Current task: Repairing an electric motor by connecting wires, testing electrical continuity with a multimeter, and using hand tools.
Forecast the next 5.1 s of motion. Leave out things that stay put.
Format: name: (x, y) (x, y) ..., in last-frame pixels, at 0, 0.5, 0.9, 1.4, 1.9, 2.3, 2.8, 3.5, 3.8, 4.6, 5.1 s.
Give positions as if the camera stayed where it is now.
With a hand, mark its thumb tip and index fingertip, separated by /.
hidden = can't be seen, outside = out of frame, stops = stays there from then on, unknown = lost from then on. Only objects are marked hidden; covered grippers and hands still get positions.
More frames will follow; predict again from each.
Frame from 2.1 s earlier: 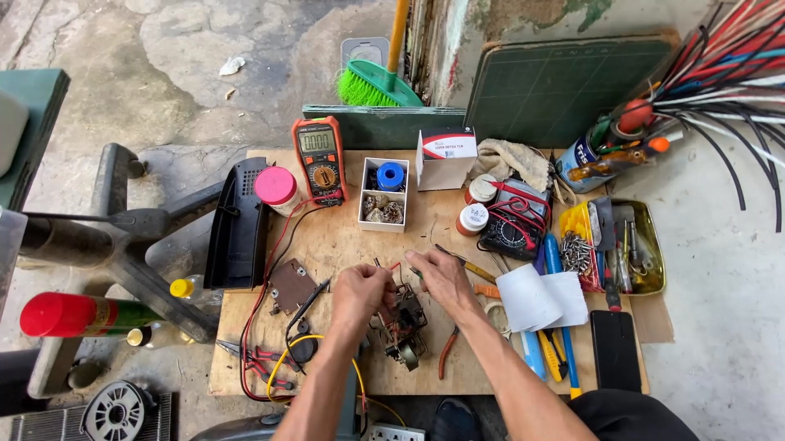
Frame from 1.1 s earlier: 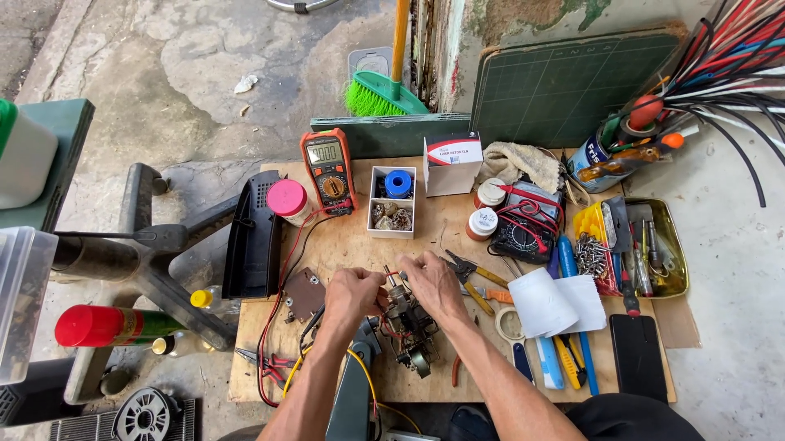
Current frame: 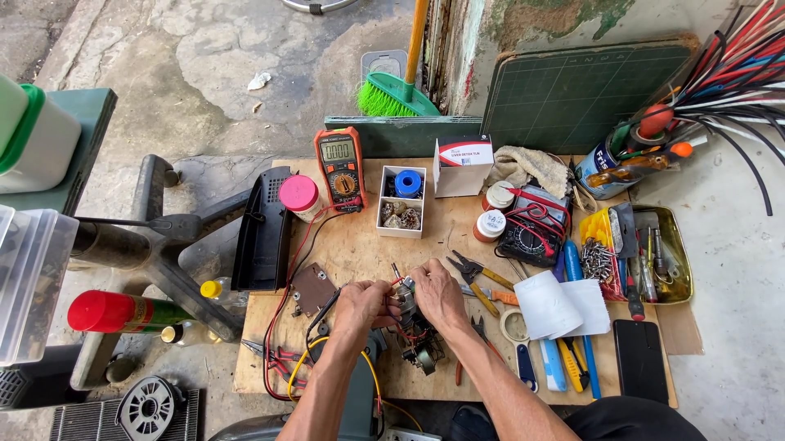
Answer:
green cigarette lighter: (412, 283) (410, 285) (412, 287) (411, 288) (414, 287) (423, 281) (434, 308) (419, 302) stops
small black capacitor with red wires: (395, 284) (396, 284) (398, 287) (397, 287) (397, 289) (404, 310) (412, 317) (408, 320) stops
left hand: (389, 285)/(393, 294) (391, 288)/(393, 296) (393, 292)/(394, 301) (394, 295)/(394, 302) (396, 294)/(394, 303) (401, 311)/(399, 304) (420, 322)/(415, 323) (408, 331)/(414, 322) (407, 332)/(412, 325) (408, 335)/(413, 329) (410, 336)/(416, 331)
right hand: (416, 269)/(417, 280) (405, 274)/(414, 285) (416, 274)/(418, 284) (415, 276)/(417, 286) (418, 269)/(421, 284) (423, 277)/(421, 282) (433, 285)/(425, 285) (427, 291)/(427, 303) (425, 290)/(427, 300) (417, 282)/(425, 306) (428, 290)/(431, 304)

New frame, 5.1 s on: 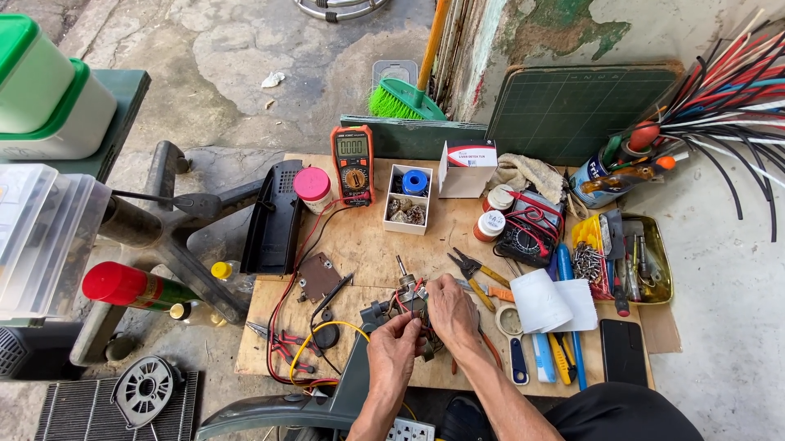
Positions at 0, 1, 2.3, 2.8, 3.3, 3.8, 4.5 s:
small black capacitor with red wires: (416, 311) (418, 313) (424, 315) (426, 315) (433, 318) (430, 323) (421, 319)
left hand: (417, 323)/(422, 319) (421, 321)/(424, 324) (425, 316)/(432, 320) (425, 316)/(432, 321) (423, 319)/(424, 323) (419, 323)/(420, 328) (398, 308)/(404, 311)
right hand: (435, 282)/(435, 297) (435, 282)/(435, 296) (437, 283)/(439, 298) (437, 281)/(439, 298) (434, 278)/(443, 299) (441, 279)/(441, 298) (422, 273)/(430, 292)

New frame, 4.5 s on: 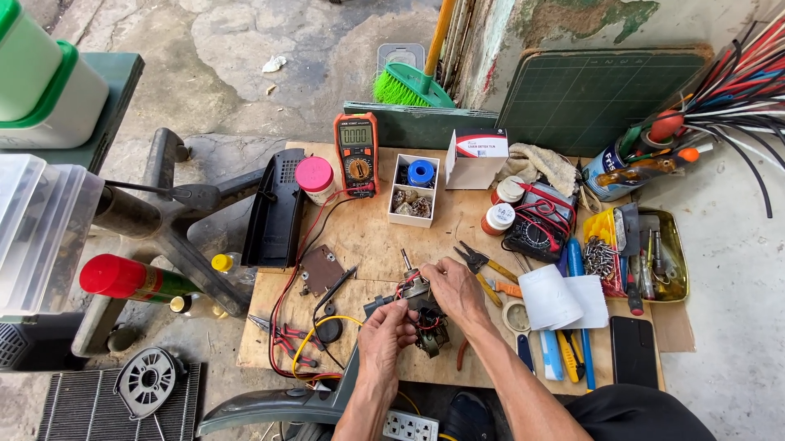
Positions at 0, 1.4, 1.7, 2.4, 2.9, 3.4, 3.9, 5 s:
green cigarette lighter: (422, 279) (426, 276) (420, 285) (435, 284) (449, 290) (454, 292) (441, 278) (451, 277)
small black capacitor with red wires: (424, 314) (426, 310) (426, 312) (432, 314) (441, 309) (439, 305) (431, 307) (429, 309)
left hand: (401, 303)/(407, 306) (401, 298)/(408, 300) (402, 299)/(407, 301) (422, 303)/(422, 306) (440, 309)/(437, 317) (440, 311)/(436, 320) (439, 316)/(435, 327) (436, 322)/(433, 331)
right hand: (425, 267)/(434, 286) (438, 263)/(435, 279) (429, 271)/(432, 288) (443, 261)/(436, 288) (450, 267)/(454, 297) (455, 267)/(445, 287) (428, 284)/(438, 264) (436, 282)/(439, 274)

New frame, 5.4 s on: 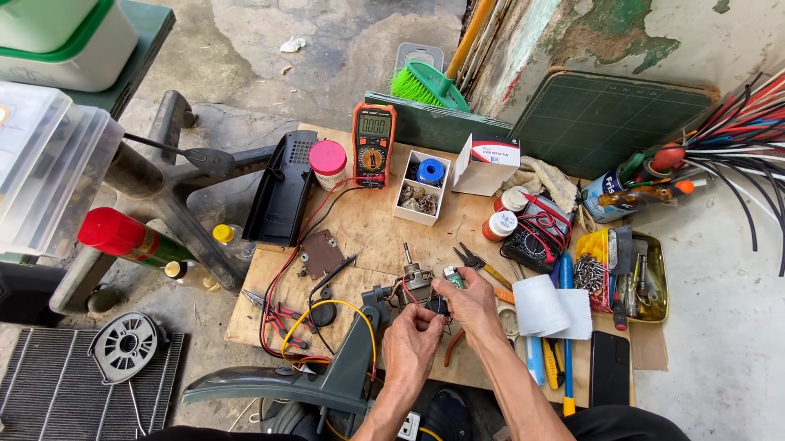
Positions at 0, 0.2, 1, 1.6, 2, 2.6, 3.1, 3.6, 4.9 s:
green cigarette lighter: (455, 279) (455, 278) (459, 291) (448, 288) (446, 292) (448, 298) (467, 325) (504, 382) outside
left hand: (440, 319)/(435, 328) (439, 320)/(434, 329) (434, 315)/(431, 322) (436, 317)/(429, 321) (433, 318)/(427, 322) (433, 319)/(426, 324) (447, 316)/(452, 308) (489, 387)/(495, 372) outside
right hand: (438, 284)/(445, 274) (440, 285)/(446, 271) (457, 266)/(448, 281) (456, 278)/(460, 289) (448, 283)/(459, 298) (457, 281)/(457, 297) (477, 296)/(452, 288) (527, 350)/(476, 348) outside/(457, 436)

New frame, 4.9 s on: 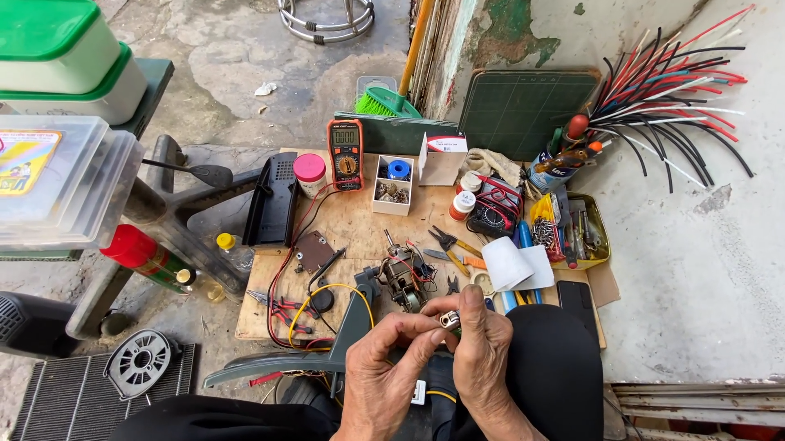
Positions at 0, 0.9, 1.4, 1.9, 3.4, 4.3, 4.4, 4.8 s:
green cigarette lighter: (451, 322) (530, 209) (435, 251) (400, 237) (407, 241) (406, 249) (406, 249) (414, 247)
small black capacitor with red wires: (420, 269) (420, 269) (418, 263) (412, 253) stops
left hand: (439, 339)/(440, 336) (424, 283)/(422, 282) (412, 259)/(411, 262) (392, 242)/(391, 241) (401, 252)/(399, 252) (401, 258)/(401, 261) stops
right hand: (473, 293)/(427, 317) (528, 186)/(517, 187) (431, 237)/(421, 245) (404, 220)/(411, 233) (409, 227)/(412, 237) (409, 237)/(412, 248) (413, 245)/(411, 248) (412, 234)/(419, 249)

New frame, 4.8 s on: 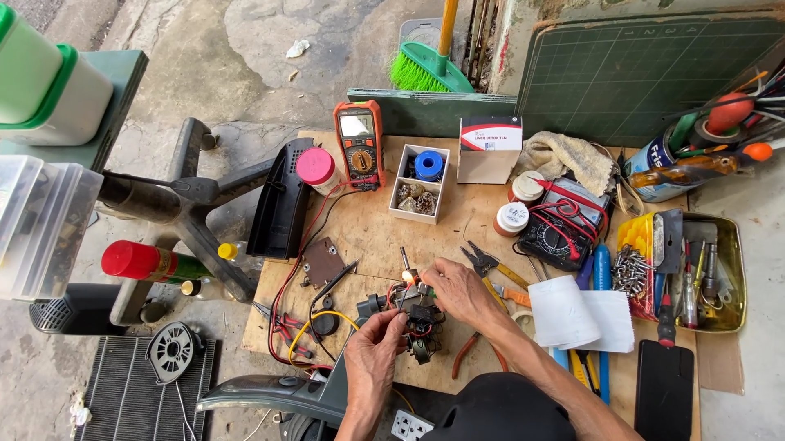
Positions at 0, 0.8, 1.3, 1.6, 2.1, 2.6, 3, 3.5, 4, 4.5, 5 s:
green cigarette lighter: (428, 290) (473, 283) (479, 304) (465, 291) (455, 302) (457, 304) (457, 309) (460, 295) (480, 303) (502, 329) (488, 337)
small black capacitor with red wires: (420, 314) (429, 315) (437, 317) (436, 318) (436, 321) (437, 323) (437, 324) (436, 324) (436, 314) stops
left hand: (404, 319)/(406, 316) (424, 331)/(424, 324) (453, 337)/(452, 330) (453, 341)/(452, 337) (452, 348)/(453, 340) (453, 350)/(454, 342) (451, 350)/(453, 343) (450, 352)/(450, 343) (444, 371)/(441, 338) (429, 419)/(421, 381) (384, 383)/(374, 354)
right hand: (426, 273)/(435, 292) (479, 262)/(469, 284) (479, 288)/(471, 302) (459, 269)/(461, 293) (453, 288)/(457, 302) (452, 288)/(454, 304) (455, 292)/(458, 306) (465, 269)/(455, 282) (469, 306)/(474, 288) (493, 330)/(504, 311) (502, 323)/(513, 300)

